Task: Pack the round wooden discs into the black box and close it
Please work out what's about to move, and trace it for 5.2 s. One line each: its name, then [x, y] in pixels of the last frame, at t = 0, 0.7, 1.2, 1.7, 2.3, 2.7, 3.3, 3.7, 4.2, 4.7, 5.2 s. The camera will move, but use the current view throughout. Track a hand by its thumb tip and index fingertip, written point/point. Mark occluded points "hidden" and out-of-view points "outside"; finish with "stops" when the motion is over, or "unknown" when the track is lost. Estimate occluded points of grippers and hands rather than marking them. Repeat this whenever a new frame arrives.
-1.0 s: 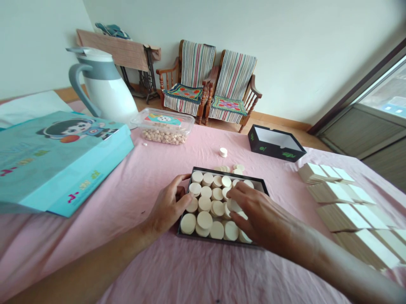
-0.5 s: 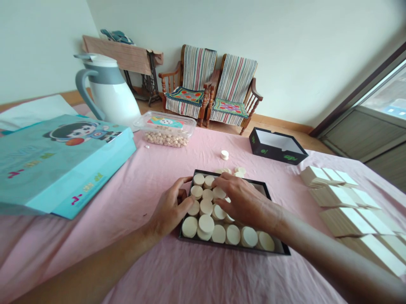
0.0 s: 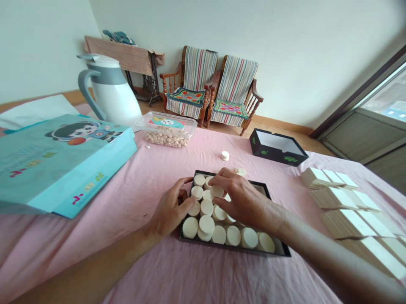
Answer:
black box of wooden discs: [230, 212] [230, 212] [230, 212] [230, 212] [230, 212] [230, 212] [232, 211] [229, 223] stops
round wooden disc: [218, 192] [226, 179] [250, 195] hidden hidden hidden hidden hidden hidden hidden hidden
round wooden disc: hidden hidden [230, 186] [230, 187] [232, 198] [231, 201] hidden hidden hidden hidden hidden
round wooden disc: hidden hidden hidden hidden hidden hidden [241, 170] [242, 171] [240, 173] [231, 172] [222, 171]
left hand: [195, 196]/[195, 181] [195, 196]/[196, 181] [195, 196]/[195, 181] [195, 196]/[195, 181] [195, 196]/[195, 181] [194, 196]/[195, 181] [192, 196]/[195, 179] [187, 205]/[195, 188] [185, 196]/[188, 187] [177, 179]/[182, 180] [180, 181]/[184, 184]
right hand: [217, 199]/[214, 194] [223, 186]/[219, 181] [248, 201]/[245, 192] [239, 192]/[230, 194] [236, 203]/[230, 202] [234, 203]/[224, 204] [248, 176]/[241, 166] [248, 178]/[238, 168] [240, 179]/[235, 170] [219, 176]/[224, 168] [224, 174]/[221, 170]

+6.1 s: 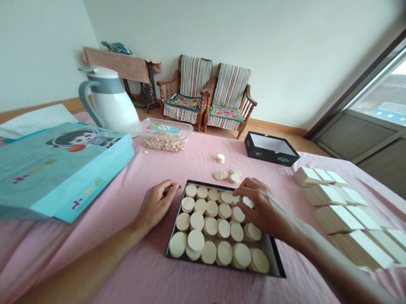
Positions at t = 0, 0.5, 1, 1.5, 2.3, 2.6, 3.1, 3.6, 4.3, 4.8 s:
right hand: [241, 202]/[234, 199] [235, 201]/[233, 205] [246, 202]/[240, 207] [235, 203]/[223, 200] [217, 200]/[219, 195] [229, 196]/[226, 198] [241, 205]/[235, 212] [252, 206]/[246, 213] [252, 176]/[244, 172] [237, 181]/[232, 177]

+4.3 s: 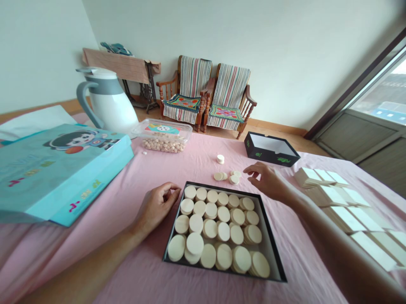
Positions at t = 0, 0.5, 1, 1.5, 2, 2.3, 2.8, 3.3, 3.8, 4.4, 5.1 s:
round wooden disc: [234, 178] [235, 179] [237, 199] [233, 200] [233, 200] [233, 200] [233, 200] [233, 200] [233, 200] hidden hidden
round wooden disc: hidden hidden hidden [235, 174] [236, 178] [235, 179] [239, 175] [238, 173] [240, 171] [234, 199] [232, 198]
left hand: [181, 190]/[181, 193] [181, 191]/[182, 191] [181, 191]/[182, 191] [181, 191]/[182, 192] [181, 191]/[182, 192] [181, 191]/[182, 192] [181, 191]/[182, 192] [181, 190]/[181, 192] [181, 190]/[181, 192] [180, 191]/[181, 192] [211, 170]/[210, 168]
right hand: [252, 177]/[244, 173] [237, 182]/[232, 179] [243, 204]/[237, 196] [246, 184]/[240, 182] [240, 184]/[232, 178] [239, 182]/[231, 180] [244, 178]/[237, 175] [237, 177]/[235, 172] [239, 176]/[237, 172] [240, 194]/[234, 187] [251, 187]/[248, 185]

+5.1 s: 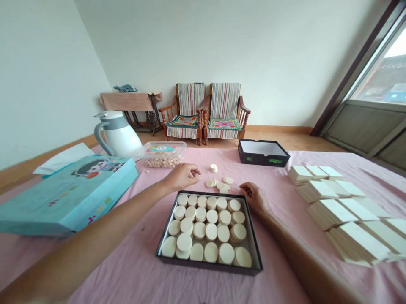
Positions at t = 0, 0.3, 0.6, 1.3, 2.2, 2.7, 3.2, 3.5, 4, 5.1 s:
round wooden disc: [210, 183] [214, 182] [213, 182] [211, 178] [212, 214] stops
round wooden disc: hidden hidden hidden [217, 182] [217, 182] [217, 182] [216, 183] [210, 179] [223, 215] [225, 231]
left hand: [200, 179]/[200, 177] [213, 186]/[209, 182] [212, 184]/[210, 181] [214, 184]/[212, 181] [214, 224]/[219, 209] [210, 188]/[214, 185] [216, 186]/[218, 184] [209, 180]/[213, 179] [221, 221]/[226, 214] [227, 235]/[228, 227]

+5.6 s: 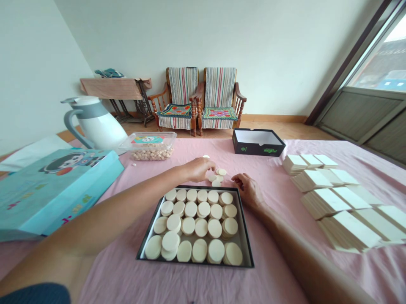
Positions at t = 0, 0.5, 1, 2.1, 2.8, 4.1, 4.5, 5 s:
round wooden disc: [211, 177] [212, 178] [207, 173] [205, 208] stops
left hand: [208, 176]/[215, 174] [211, 182]/[218, 180] [205, 176]/[207, 175] [194, 221]/[194, 226] [192, 235]/[188, 226] [190, 232]/[191, 226] [187, 229]/[196, 227] [191, 228]/[194, 225]

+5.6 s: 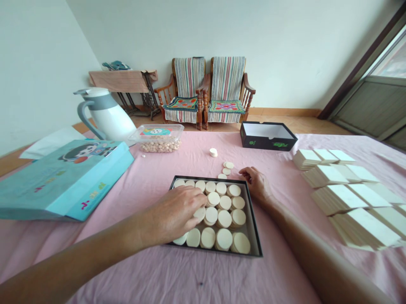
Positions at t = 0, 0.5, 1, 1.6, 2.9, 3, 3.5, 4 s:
round wooden disc: [230, 165] [230, 165] [230, 165] [228, 164] hidden hidden [186, 206] [186, 216]
left hand: [199, 216]/[203, 214] [207, 221]/[205, 228] [162, 168]/[165, 165] [164, 176]/[167, 178] [166, 179]/[169, 182] stops
right hand: [243, 177]/[240, 175] [243, 178]/[240, 176] [244, 177]/[240, 175] [226, 165]/[228, 161] [175, 193]/[173, 192] [175, 191]/[174, 191] [191, 212]/[184, 206] [197, 229]/[185, 230]

